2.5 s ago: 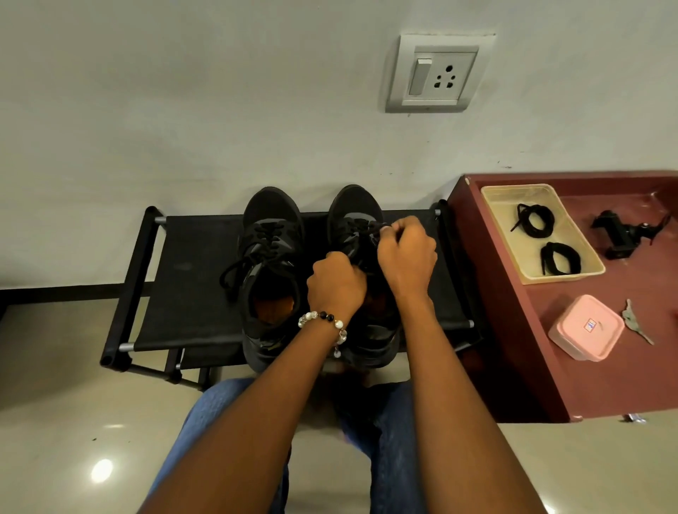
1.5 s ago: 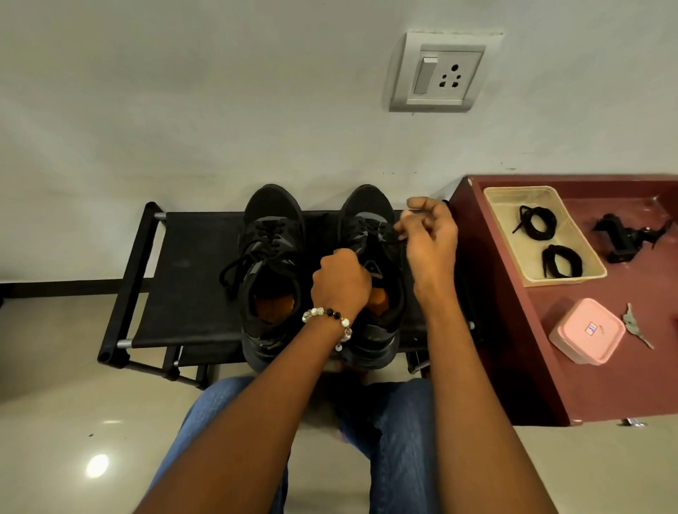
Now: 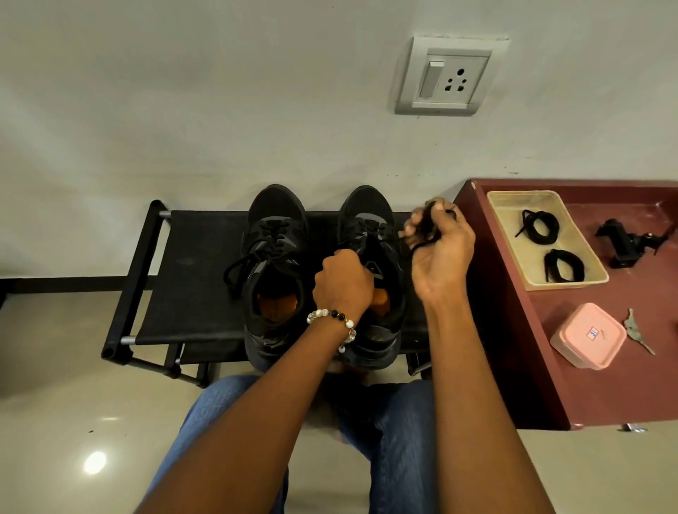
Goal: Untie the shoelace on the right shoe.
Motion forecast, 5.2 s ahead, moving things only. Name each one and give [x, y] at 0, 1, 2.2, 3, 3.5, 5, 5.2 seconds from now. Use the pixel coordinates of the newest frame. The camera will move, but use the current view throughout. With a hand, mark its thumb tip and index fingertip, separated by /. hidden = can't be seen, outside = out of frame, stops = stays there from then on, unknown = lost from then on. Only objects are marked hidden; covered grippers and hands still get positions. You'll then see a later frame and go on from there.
black shoelace: [426, 225] [397, 236] [369, 235] [356, 220] [384, 240] stops
left hand: [353, 261]/[348, 268] [374, 243]/[356, 264] [346, 220]/[345, 218] [340, 198]/[350, 200] [390, 235]/[382, 236] [380, 240]/[372, 233] [378, 235]/[370, 230]
right hand: [428, 208]/[426, 207] [421, 237]/[428, 234] [395, 264]/[403, 266] [393, 264]/[402, 265] stops

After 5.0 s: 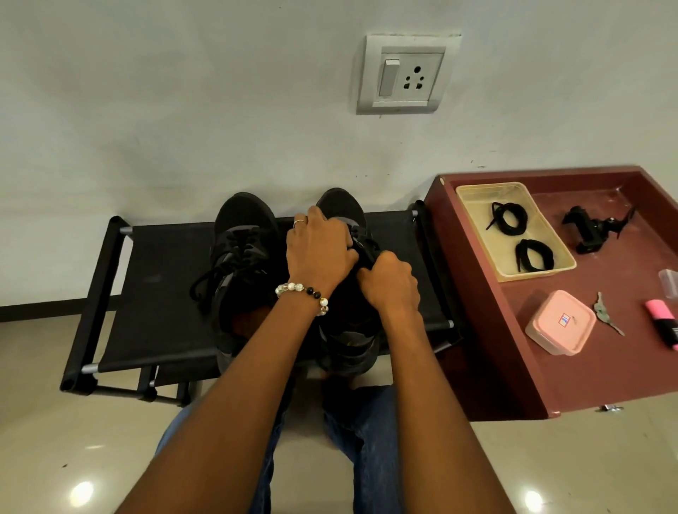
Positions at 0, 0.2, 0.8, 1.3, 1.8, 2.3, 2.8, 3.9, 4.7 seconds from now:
black shoelace: [356, 244] [358, 243] [349, 238] [314, 208] [342, 242] [341, 238] [349, 234] [340, 238] [341, 239]
left hand: [351, 243]/[344, 236] [349, 239]/[341, 233] [339, 228]/[339, 235] [296, 200]/[300, 206] [337, 264]/[327, 256] [335, 271]/[315, 265] stops
right hand: [361, 264]/[374, 266] [363, 265]/[375, 268] [363, 266]/[375, 267] [364, 267]/[375, 268] [354, 247]/[342, 228] [350, 236]/[349, 232] [353, 231]/[359, 211] [351, 241]/[346, 241] [348, 246]/[347, 238]

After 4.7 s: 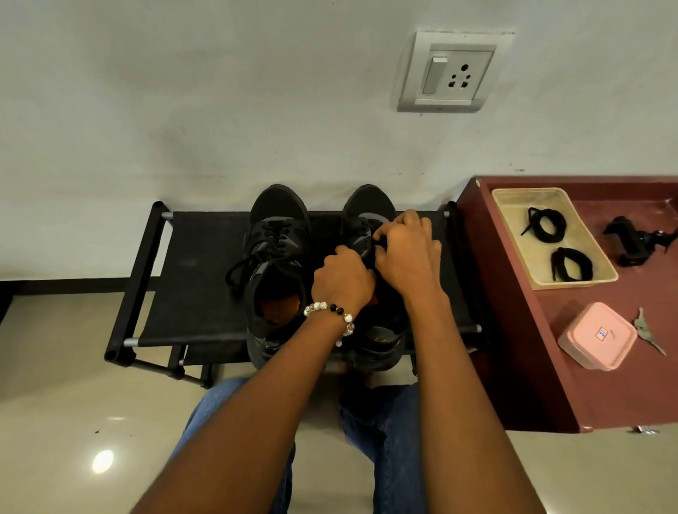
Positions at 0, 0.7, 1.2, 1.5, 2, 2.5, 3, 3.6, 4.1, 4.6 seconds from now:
black shoelace: [373, 235] [388, 222] [400, 230] [400, 234] [381, 231] [387, 231] [386, 227] [381, 228] [372, 215] [368, 224]
left hand: [364, 264]/[345, 260] [366, 263]/[344, 258] [364, 264]/[345, 260] [378, 262]/[358, 274] [377, 221]/[383, 216] [376, 219]/[372, 225] [383, 225]/[386, 214] [380, 227]/[383, 231] [376, 214]/[375, 201] [364, 208]/[372, 213]
right hand: [380, 243]/[379, 235] [386, 222]/[384, 213] [428, 224]/[418, 222] [433, 240]/[436, 238] [391, 272]/[402, 259] [397, 269]/[400, 263] stops

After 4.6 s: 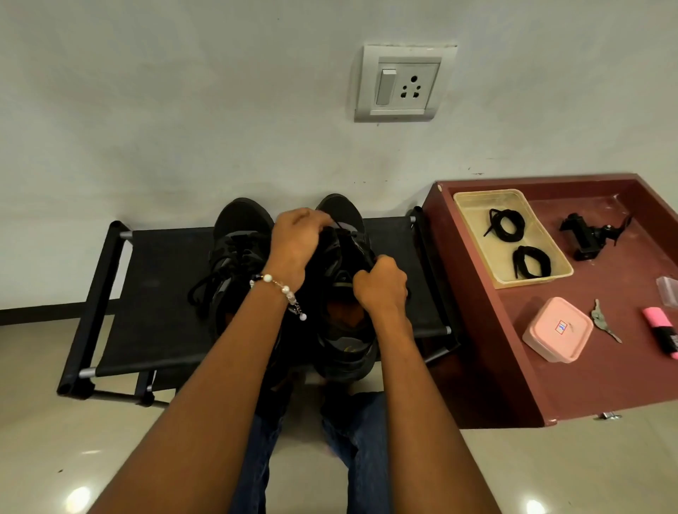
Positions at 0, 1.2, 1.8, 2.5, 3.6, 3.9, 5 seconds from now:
black shoelace: [332, 234] [302, 208] [355, 241] [318, 233] [357, 241] [339, 241] [337, 241]
left hand: [326, 218]/[334, 223] [284, 178]/[287, 185] [346, 237]/[343, 242] [287, 221]/[288, 225] [328, 270]/[314, 265] stops
right hand: [363, 272]/[368, 268] [366, 273]/[370, 270] [362, 274]/[368, 269] [355, 264]/[367, 256] [378, 228]/[374, 233] [342, 247]/[337, 234] [347, 248]/[340, 245]

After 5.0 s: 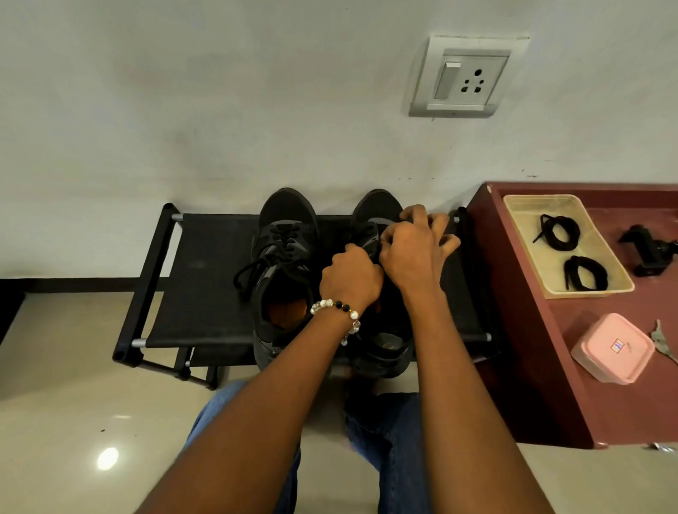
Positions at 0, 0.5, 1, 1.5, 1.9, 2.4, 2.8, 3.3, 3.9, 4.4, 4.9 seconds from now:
black shoelace: [380, 236] [444, 224] [380, 236] [434, 227] [384, 234] [424, 233] [382, 234] [424, 203] [384, 232] [458, 190] [390, 228]
right hand: [390, 243]/[383, 241] [471, 213]/[468, 209] [389, 237]/[384, 239] [449, 194]/[446, 186] [397, 232]/[395, 233] [446, 225]/[447, 222] [387, 259]/[380, 228] [441, 186]/[446, 184] [387, 229]/[390, 224] [486, 167]/[477, 170] [391, 227]/[390, 216]

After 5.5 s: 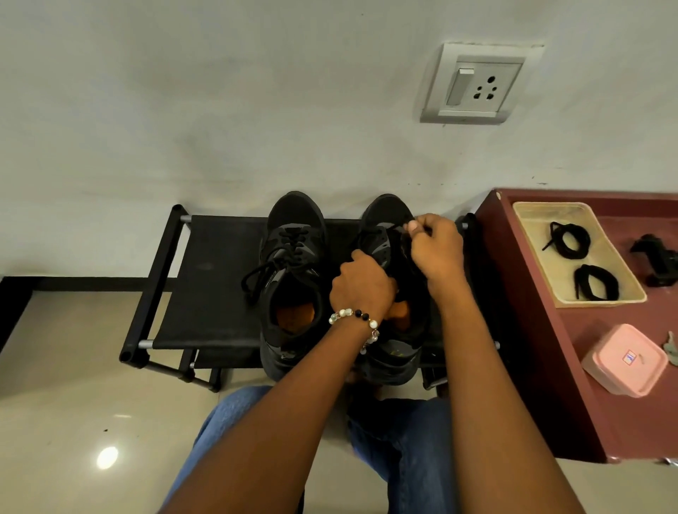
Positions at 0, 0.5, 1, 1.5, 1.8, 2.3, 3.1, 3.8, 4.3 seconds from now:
black shoelace: [405, 229] [477, 220] [433, 268] [409, 245] [405, 229] [396, 230] [401, 201] [409, 241] [376, 234]
left hand: [387, 270]/[359, 261] [385, 275]/[362, 265] [401, 245]/[381, 228] [402, 234]/[408, 235] [384, 216]/[397, 216] [389, 209]/[396, 217] [377, 178]/[389, 181] [397, 229]/[388, 240] [373, 221]/[383, 221]
right hand: [414, 223]/[403, 228] [475, 209]/[479, 208] [421, 261]/[434, 256] [410, 285]/[422, 285] stops

